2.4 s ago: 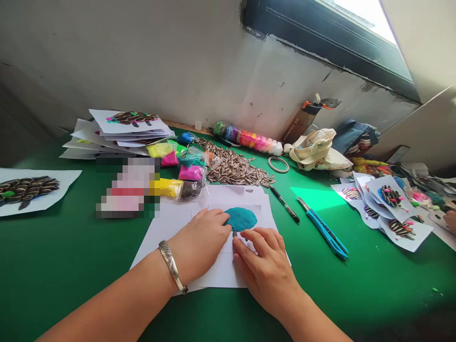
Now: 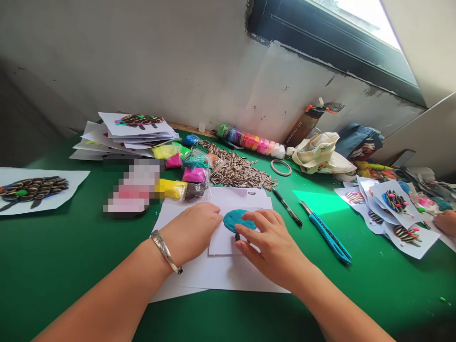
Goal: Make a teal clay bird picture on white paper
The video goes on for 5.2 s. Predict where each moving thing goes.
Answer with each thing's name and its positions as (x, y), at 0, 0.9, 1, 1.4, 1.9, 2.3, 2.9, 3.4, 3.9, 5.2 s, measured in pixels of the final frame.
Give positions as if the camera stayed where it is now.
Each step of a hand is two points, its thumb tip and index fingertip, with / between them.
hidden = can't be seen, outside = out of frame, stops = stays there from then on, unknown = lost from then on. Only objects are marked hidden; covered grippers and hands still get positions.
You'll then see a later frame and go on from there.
bag of yellow clay: (172, 189) (172, 189) (172, 189) (177, 188) (182, 187) (180, 191) (220, 204) (239, 219) stops
left hand: (205, 224)/(217, 232) (202, 196)/(207, 192) (200, 197)/(206, 194) (187, 195)/(194, 180) (174, 192)/(182, 180) (166, 203)/(185, 186) (222, 197)/(228, 202) (243, 213)/(244, 224) (247, 216)/(239, 229) (247, 217)/(234, 231)
right hand: (240, 239)/(236, 231) (237, 222)/(231, 210) (238, 221)/(232, 210) (240, 218)/(234, 210) (241, 217)/(235, 212) (242, 218)/(235, 213) (247, 214)/(240, 201) (254, 215)/(248, 201) (253, 218)/(248, 210) (255, 222)/(248, 227)

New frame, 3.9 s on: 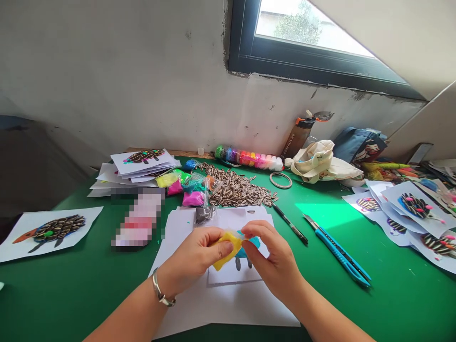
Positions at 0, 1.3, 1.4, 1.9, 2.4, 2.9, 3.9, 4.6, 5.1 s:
bag of yellow clay: (227, 249) (231, 248) (230, 248) (228, 254) (227, 259) (227, 254) (206, 212) (189, 205) (181, 209)
small yellow clay piece: hidden hidden hidden hidden hidden hidden (251, 232) (249, 233) (233, 232)
left hand: (239, 243)/(235, 256) (241, 243)/(230, 258) (240, 242)/(231, 256) (242, 244)/(238, 257) (240, 244)/(242, 264) (241, 244)/(241, 261) (211, 213)/(210, 209) (195, 206)/(189, 190) (226, 227)/(236, 225)
right hand: (248, 243)/(241, 236) (251, 248)/(243, 254) (250, 249)/(242, 253) (246, 251)/(234, 242) (243, 261)/(242, 259) (243, 257)/(248, 256) (253, 232)/(252, 233) (249, 233)/(245, 231) (236, 239)/(234, 239)

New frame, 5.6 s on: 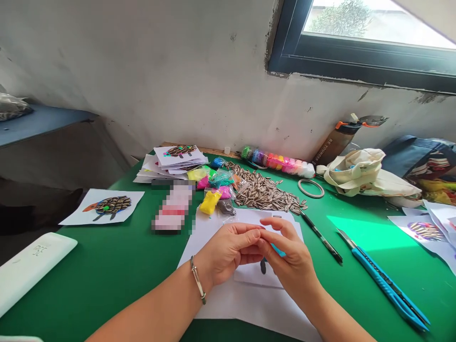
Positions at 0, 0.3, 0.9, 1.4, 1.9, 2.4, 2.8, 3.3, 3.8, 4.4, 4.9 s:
small yellow clay piece: hidden hidden hidden hidden hidden (260, 234) (259, 237) (247, 246) stops
left hand: (265, 231)/(270, 234) (265, 231)/(267, 231) (265, 228)/(261, 247) (265, 225)/(257, 253) (265, 233)/(263, 243) (264, 232)/(260, 245) (264, 226)/(261, 245) (242, 227)/(244, 233) (241, 247)/(239, 260) (239, 251)/(233, 262) (240, 250)/(234, 262)
right hand: (261, 241)/(253, 234) (264, 242)/(254, 236) (262, 243)/(261, 239) (257, 244)/(255, 245) (263, 235)/(262, 238) (264, 234)/(259, 230) (264, 232)/(261, 238) (251, 243)/(245, 247) (252, 242)/(247, 240) (259, 250)/(248, 246) (258, 250)/(249, 245)

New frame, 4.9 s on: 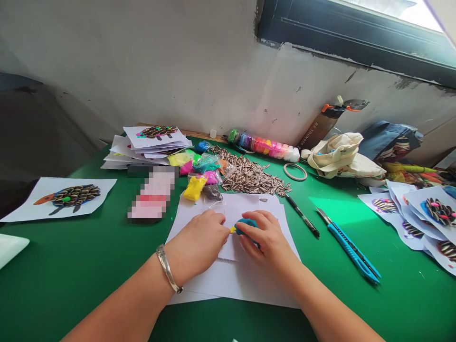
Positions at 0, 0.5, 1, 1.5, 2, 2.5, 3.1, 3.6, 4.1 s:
left hand: (225, 235)/(220, 247) (225, 234)/(221, 246) (224, 234)/(217, 248) (223, 233)/(220, 246) (223, 234)/(217, 248) (222, 234)/(217, 248) (221, 234)/(229, 240) stops
right hand: (243, 233)/(235, 229) (240, 240)/(231, 237) (240, 241)/(231, 238) (237, 243)/(229, 238) (240, 242)/(231, 237) (241, 242)/(232, 237) (246, 238)/(238, 231) (247, 239)/(238, 229) (242, 244)/(237, 233)

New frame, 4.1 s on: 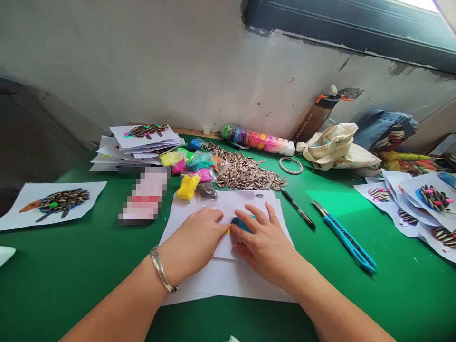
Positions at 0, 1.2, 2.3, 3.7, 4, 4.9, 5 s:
left hand: (224, 230)/(224, 238) (225, 234)/(223, 244) (219, 230)/(216, 243) (218, 234)/(221, 242) stops
right hand: (237, 241)/(232, 230) (236, 244)/(228, 236) (235, 246)/(224, 237) (241, 246)/(226, 233) (239, 246)/(226, 233) (233, 245)/(223, 231) (235, 246)/(224, 228)

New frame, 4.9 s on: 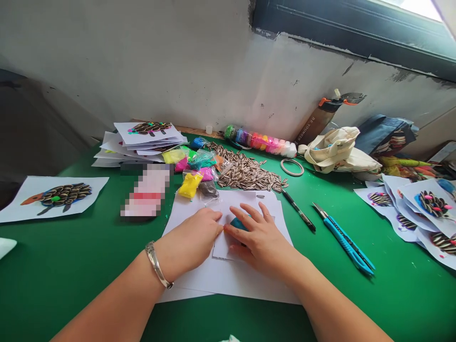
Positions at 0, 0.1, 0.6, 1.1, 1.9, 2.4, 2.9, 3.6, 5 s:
right hand: (234, 244)/(224, 230) (235, 245)/(225, 227) (236, 248)/(225, 232) (237, 247)/(228, 238) (239, 244)/(230, 239) (240, 244)/(230, 240) (242, 243)/(232, 236) (246, 242)/(233, 238) (255, 222)/(246, 210)

